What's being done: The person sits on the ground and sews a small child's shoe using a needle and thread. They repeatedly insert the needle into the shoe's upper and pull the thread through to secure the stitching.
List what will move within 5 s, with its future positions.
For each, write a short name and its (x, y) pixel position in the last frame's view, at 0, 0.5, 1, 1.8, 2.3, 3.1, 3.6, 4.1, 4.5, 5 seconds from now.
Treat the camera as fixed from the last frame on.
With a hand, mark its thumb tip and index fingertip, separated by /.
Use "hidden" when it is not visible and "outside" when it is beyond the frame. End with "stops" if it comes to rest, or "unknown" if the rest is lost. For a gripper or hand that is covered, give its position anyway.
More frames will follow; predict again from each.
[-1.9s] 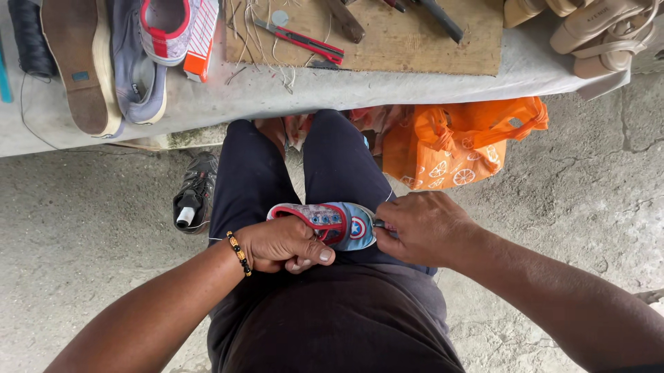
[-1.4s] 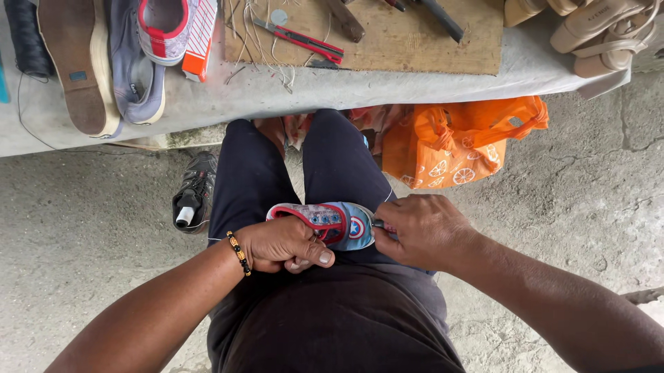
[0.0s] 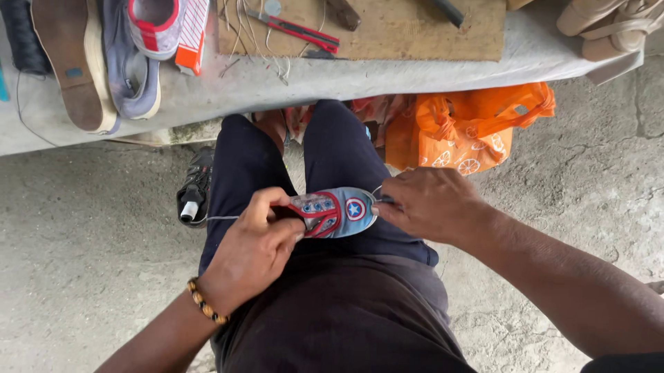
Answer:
dark-handled sewing awl: (386, 200) (405, 204) (414, 197) (403, 199) (403, 194) (405, 197) (601, 172) (398, 194) (403, 198) (416, 188)
white sewing thread: (226, 218) (227, 210) (225, 205) (294, 212) (239, 202) (278, 201) (281, 212) (282, 216) (252, 219) (279, 197)
left hand: (299, 233)/(300, 231) (299, 220)/(305, 218) (294, 215)/(300, 213) (277, 223)/(283, 220) (179, 216)/(168, 186) (273, 216)/(274, 189) (268, 218)/(273, 191) (268, 219)/(269, 196) (228, 221)/(211, 246) (265, 216)/(255, 205)
right hand: (376, 214)/(397, 204) (383, 210)/(416, 205) (382, 206)/(417, 195) (377, 218)/(398, 196) (401, 198)/(397, 189) (404, 200)/(398, 190) (597, 178)/(570, 164) (371, 206)/(379, 191) (371, 203)/(398, 209) (395, 191)/(389, 186)

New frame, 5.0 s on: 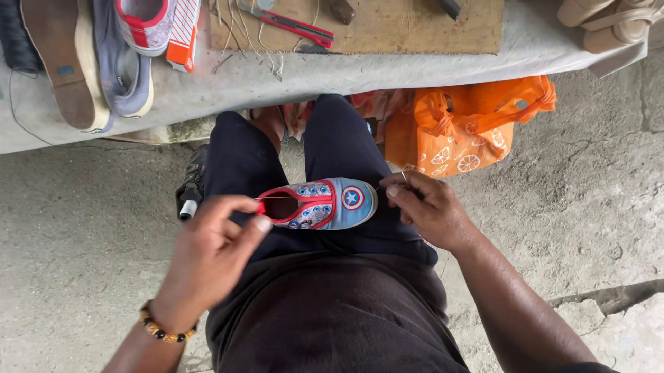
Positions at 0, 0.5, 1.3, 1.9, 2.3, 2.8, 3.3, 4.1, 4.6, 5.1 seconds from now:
blue and red child's shoe with star shield: (316, 204) (316, 217) (306, 205) (314, 199) (311, 198) (308, 199) (279, 202) (310, 205) (310, 209) (318, 207)
dark-handled sewing awl: (411, 188) (398, 217) (399, 211) (390, 208) (382, 197) (370, 194) (352, 199) (389, 192) (385, 204) (388, 209)
white sewing thread: (274, 197) (229, 204) (229, 204) (229, 204) (229, 204) (229, 204) (229, 204) (239, 226) (293, 212) (383, 184)
left hand: (257, 217)/(247, 206) (315, 219)/(303, 240) (354, 215)/(354, 189) (358, 208)/(356, 180) (354, 202)/(354, 180) (356, 200)/(351, 187) (354, 203)/(347, 189) (176, 257)/(183, 252) (290, 220)/(299, 214) (330, 210)/(319, 226)
right hand: (390, 191)/(384, 185) (365, 222)/(365, 195) (388, 219)/(381, 195) (385, 211)/(371, 194) (383, 201)/(370, 188) (373, 198)/(380, 199) (356, 199)/(371, 196) (380, 207)/(380, 189) (381, 213)/(375, 198) (384, 211)/(379, 201)

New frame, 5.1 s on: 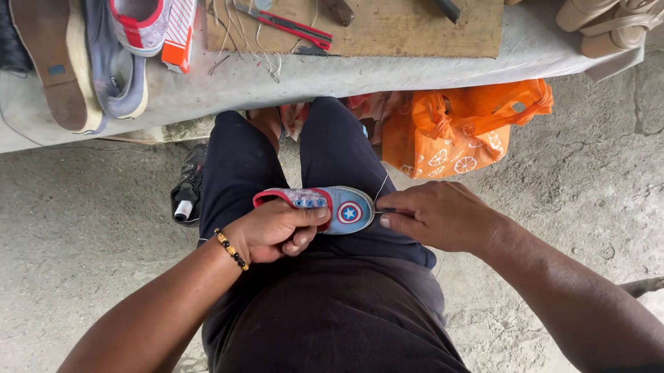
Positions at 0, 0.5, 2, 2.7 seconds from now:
dark-handled sewing awl: (388, 211) (372, 213) (380, 196) (378, 202)
white sewing thread: (382, 184) (379, 186) (237, 231) (307, 209)
left hand: (329, 211)/(318, 227) (326, 218)/(306, 238) (169, 270)/(176, 255) (306, 214)/(287, 223)
right hand: (384, 213)/(379, 203) (370, 217)/(390, 212) (376, 208)/(380, 196) (375, 211)/(383, 200)

